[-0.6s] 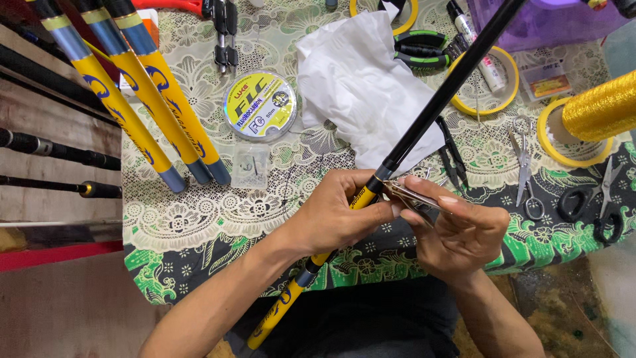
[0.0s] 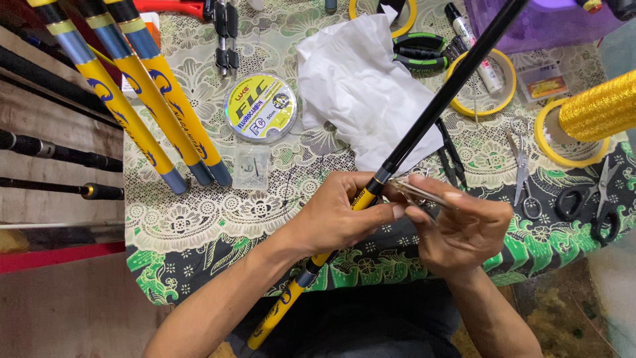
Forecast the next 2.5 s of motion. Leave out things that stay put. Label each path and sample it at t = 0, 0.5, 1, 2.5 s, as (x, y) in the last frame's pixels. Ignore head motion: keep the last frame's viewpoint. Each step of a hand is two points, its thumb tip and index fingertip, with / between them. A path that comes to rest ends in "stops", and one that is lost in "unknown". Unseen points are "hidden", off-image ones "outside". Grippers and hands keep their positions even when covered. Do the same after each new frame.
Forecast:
yellow and black fishing rod: (377, 182) (362, 175) (360, 175) (357, 173)
metal nail clipper: (417, 196) (439, 187) stops
left hand: (405, 210)/(402, 208) (395, 199)/(392, 200) (393, 197)/(390, 199) (386, 200)/(387, 193)
right hand: (412, 212)/(455, 198) (432, 205)/(481, 195) (431, 198)/(478, 184) (444, 200)/(445, 189)

